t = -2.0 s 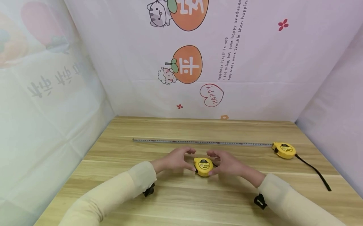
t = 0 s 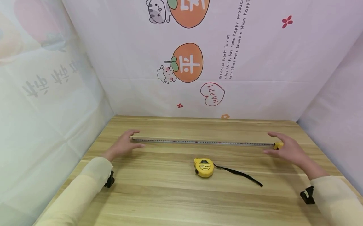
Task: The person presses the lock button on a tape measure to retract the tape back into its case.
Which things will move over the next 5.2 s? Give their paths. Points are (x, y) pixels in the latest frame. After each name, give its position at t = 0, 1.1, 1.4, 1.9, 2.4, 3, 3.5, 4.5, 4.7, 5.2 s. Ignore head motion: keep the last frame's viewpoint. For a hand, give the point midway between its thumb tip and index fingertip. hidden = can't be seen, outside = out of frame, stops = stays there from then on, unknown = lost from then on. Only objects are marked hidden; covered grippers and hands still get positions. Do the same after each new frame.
yellow tape measure with black strap: (281, 148) (282, 149) (282, 149) (281, 149) (280, 149) (281, 148) (284, 145) (288, 138) (289, 137) (291, 134)
left hand: (145, 138) (139, 141) (138, 140) (137, 139) (137, 140) (136, 139) (134, 136) (129, 129) (128, 127) (125, 124)
right hand: (269, 142) (279, 149) (280, 149) (280, 148) (280, 149) (282, 147) (284, 145) (289, 136) (291, 135) (289, 131)

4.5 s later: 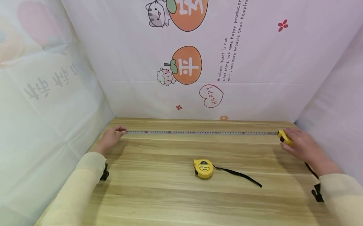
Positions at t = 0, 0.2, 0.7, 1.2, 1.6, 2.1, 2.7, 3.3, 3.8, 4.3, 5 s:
yellow tape measure with black strap: (285, 138) (286, 137) (288, 134) (289, 132) (289, 131) (288, 131) (288, 134) (284, 131) (284, 130) (282, 130) (282, 132)
left hand: (129, 130) (128, 128) (125, 126) (124, 124) (123, 124) (124, 124) (125, 125) (128, 124) (128, 125) (130, 124) (131, 124)
right hand: (286, 136) (288, 136) (287, 132) (287, 133) (285, 136) (285, 138) (283, 134) (286, 130) (284, 129) (282, 130) (282, 133)

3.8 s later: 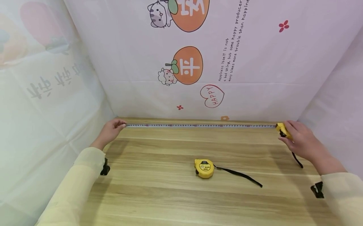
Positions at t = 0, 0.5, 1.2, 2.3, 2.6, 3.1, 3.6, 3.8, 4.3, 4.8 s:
yellow tape measure with black strap: (284, 131) (282, 131) (283, 133) (280, 132) (279, 131) (277, 131) (275, 131) stops
left hand: (129, 124) (131, 123) (132, 123) (134, 123) (135, 122) (138, 123) (140, 123) stops
right hand: (285, 130) (283, 131) (283, 133) (279, 132) (278, 132) (276, 131) (273, 132) stops

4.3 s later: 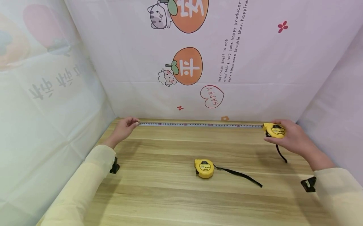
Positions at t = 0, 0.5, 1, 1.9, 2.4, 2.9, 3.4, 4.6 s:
yellow tape measure with black strap: (275, 131) (273, 130) (273, 129) (267, 129) (264, 128) (262, 128) (259, 128) (255, 127)
left hand: (143, 123) (143, 123) (143, 123) (145, 123) (146, 123) (150, 122) (153, 122) (158, 121)
right hand: (272, 131) (271, 130) (270, 130) (267, 129) (266, 127) (263, 128) (261, 128) (257, 128)

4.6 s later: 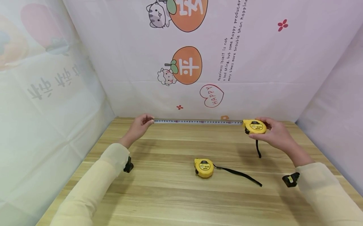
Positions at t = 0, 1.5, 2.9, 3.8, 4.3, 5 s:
yellow tape measure with black strap: (255, 127) (249, 127) (246, 127) (244, 128) stops
left hand: (157, 120) (163, 120) (168, 120) (171, 121) (173, 121) (174, 121)
right hand: (257, 127) (252, 128) (248, 128) (246, 128) (245, 128) (243, 128)

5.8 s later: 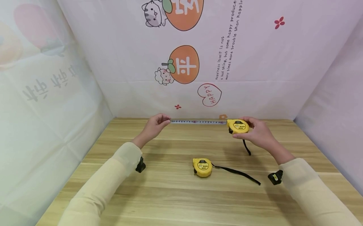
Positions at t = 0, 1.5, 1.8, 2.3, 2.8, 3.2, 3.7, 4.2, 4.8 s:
yellow tape measure with black strap: (238, 126) (233, 126) (232, 126) (231, 126) (228, 126) (227, 126) (225, 126) (224, 127) (222, 126)
left hand: (174, 120) (177, 121) (177, 121) (179, 121) (181, 122) (182, 122) (183, 122) stops
right hand: (240, 127) (235, 127) (234, 127) (233, 127) (231, 127) (229, 127) (227, 127) (225, 127) (224, 127)

